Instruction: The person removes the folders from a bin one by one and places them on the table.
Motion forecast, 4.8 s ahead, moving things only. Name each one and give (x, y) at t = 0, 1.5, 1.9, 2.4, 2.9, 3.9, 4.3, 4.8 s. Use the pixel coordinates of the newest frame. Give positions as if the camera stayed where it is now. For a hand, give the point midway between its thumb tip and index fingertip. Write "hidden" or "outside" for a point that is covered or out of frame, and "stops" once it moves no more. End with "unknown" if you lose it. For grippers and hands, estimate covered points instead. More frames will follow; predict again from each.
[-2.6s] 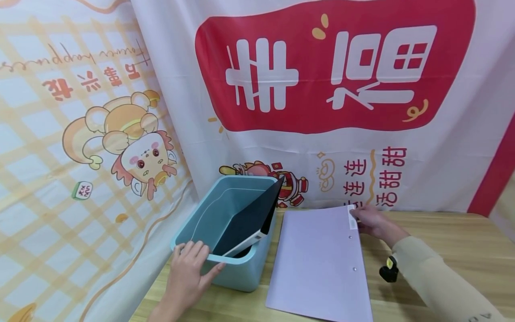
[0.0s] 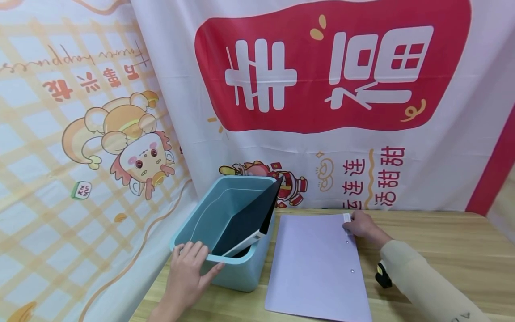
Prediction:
right hand: (343, 226) (342, 233) (342, 238) (336, 240) (325, 240) (300, 231) (289, 229) (280, 226)

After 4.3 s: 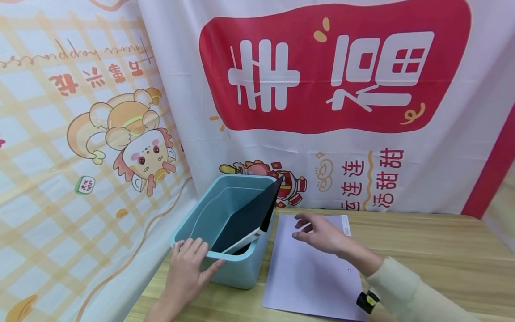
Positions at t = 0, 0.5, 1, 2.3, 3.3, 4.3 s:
black folder: (246, 222) (246, 222) (246, 222) (242, 217) (243, 213) (247, 209)
right hand: (289, 227) (279, 224) (263, 222) (247, 209) (246, 201) (257, 196)

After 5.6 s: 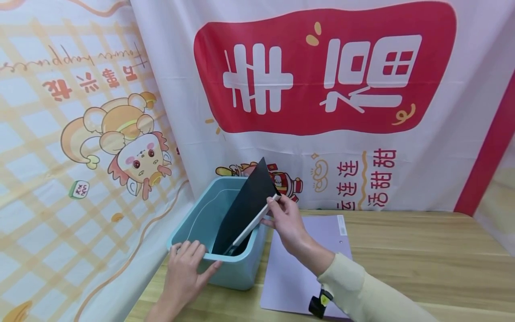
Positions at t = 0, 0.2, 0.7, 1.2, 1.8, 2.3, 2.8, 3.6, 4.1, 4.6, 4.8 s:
black folder: (245, 210) (246, 210) (248, 208) (251, 206) (253, 202) (254, 198) (255, 193) (263, 186) (268, 183) (277, 185) (279, 185)
right hand: (263, 198) (264, 197) (271, 194) (277, 192) (284, 188) (288, 182) (291, 181) (302, 170) (312, 166) (324, 161) (328, 160)

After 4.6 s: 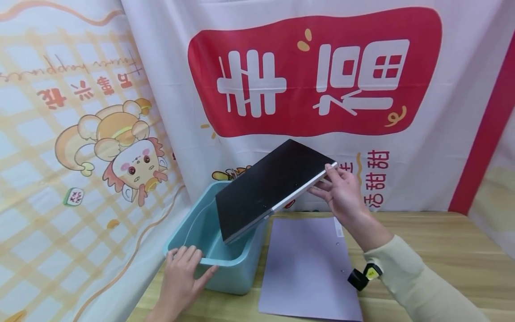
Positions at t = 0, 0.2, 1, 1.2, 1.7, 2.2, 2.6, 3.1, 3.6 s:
black folder: (272, 188) (275, 188) (285, 193) (288, 193) (296, 193) (302, 192) (308, 194) (316, 197) (324, 199)
right hand: (318, 163) (322, 163) (335, 162) (339, 162) (348, 160) (355, 159) (362, 159) (368, 161) (377, 162)

